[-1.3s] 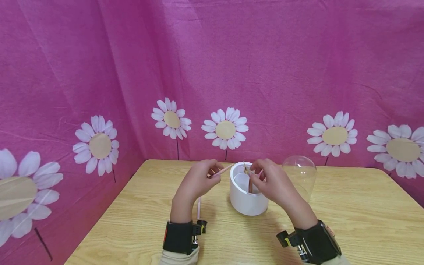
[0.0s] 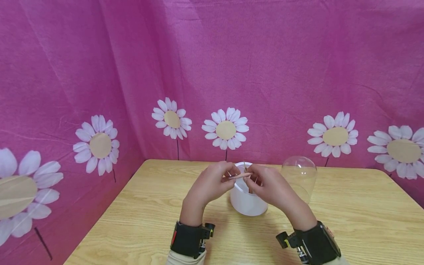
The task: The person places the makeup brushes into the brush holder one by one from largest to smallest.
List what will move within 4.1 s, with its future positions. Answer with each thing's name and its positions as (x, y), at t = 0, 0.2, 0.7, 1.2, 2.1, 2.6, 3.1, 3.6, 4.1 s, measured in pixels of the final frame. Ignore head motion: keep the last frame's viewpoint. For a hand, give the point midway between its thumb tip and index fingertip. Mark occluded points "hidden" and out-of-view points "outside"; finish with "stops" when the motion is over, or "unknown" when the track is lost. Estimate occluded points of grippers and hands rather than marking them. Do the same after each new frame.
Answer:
pink makeup brush with orange bristles: (237, 177) (237, 177) (236, 178) (232, 172) (239, 172) (243, 170) (251, 169) (254, 169) (256, 171)
left hand: (239, 176) (238, 177) (236, 179) (229, 172) (240, 168) (246, 168) (247, 171) (245, 177) (247, 182)
right hand: (246, 178) (245, 179) (246, 179) (247, 175) (245, 181) (246, 175) (251, 172) (254, 169) (258, 169)

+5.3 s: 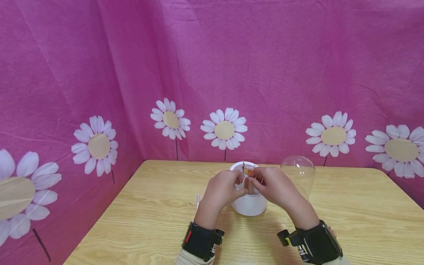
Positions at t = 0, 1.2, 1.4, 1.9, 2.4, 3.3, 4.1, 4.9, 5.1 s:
right hand: (251, 178) (251, 181) (251, 181) (252, 181) (252, 180) (252, 181) (259, 185) (258, 189) (259, 190)

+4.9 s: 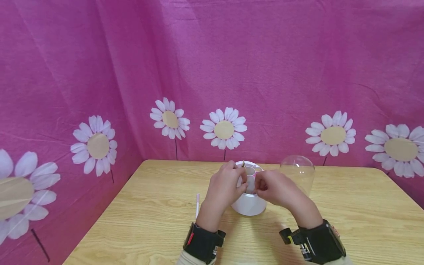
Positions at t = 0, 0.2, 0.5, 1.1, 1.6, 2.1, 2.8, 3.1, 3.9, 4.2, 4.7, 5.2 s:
left hand: (246, 182) (245, 181) (244, 178) (245, 177) (245, 179) (246, 179) (243, 183) (245, 184) (246, 184) (244, 186) (242, 181) (235, 179)
right hand: (257, 189) (258, 189) (259, 189) (258, 189) (255, 184) (252, 182) (256, 180) (255, 180) (255, 181) (256, 181) (258, 178) (258, 177)

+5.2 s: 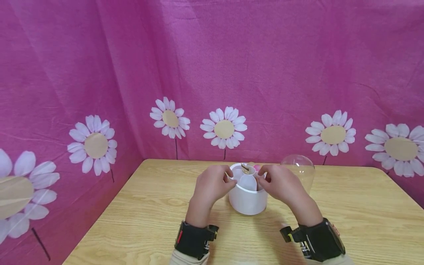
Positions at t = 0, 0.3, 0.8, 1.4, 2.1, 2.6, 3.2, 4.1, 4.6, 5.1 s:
small pale pink makeup brush: (198, 202) (198, 202) (198, 202) (199, 204) (208, 169) (235, 156) (252, 168) (253, 172) (240, 172) (240, 173)
left hand: (235, 178) (223, 178) (202, 198) (201, 202) (212, 171) (238, 159) (251, 172) (251, 176) (240, 169) (240, 175)
right hand: (258, 176) (259, 176) (259, 174) (259, 175) (259, 176) (258, 174) (258, 170) (255, 166) (251, 174) (252, 179)

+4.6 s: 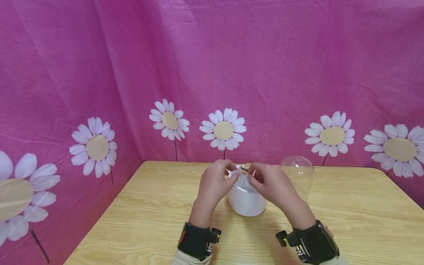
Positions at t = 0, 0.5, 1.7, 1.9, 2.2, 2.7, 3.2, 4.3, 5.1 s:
left hand: (239, 170) (239, 176) (238, 177) stops
right hand: (251, 176) (251, 181) (251, 181) (248, 186) (246, 189) (247, 187) (251, 183) (255, 180) (266, 170)

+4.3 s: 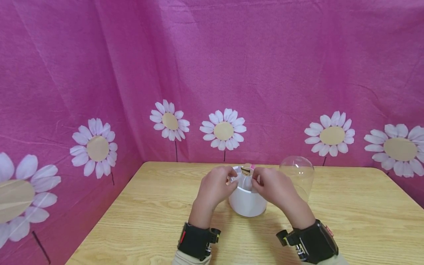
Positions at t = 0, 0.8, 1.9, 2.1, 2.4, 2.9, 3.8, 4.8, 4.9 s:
clear dome lid: (295, 180) (295, 180) (295, 180) (295, 180) (295, 180) (294, 178) (289, 180) (289, 161) (289, 158)
right hand: (255, 180) (266, 171) (286, 152) (285, 153) (286, 155) (284, 164) (286, 168) (292, 150) (293, 147)

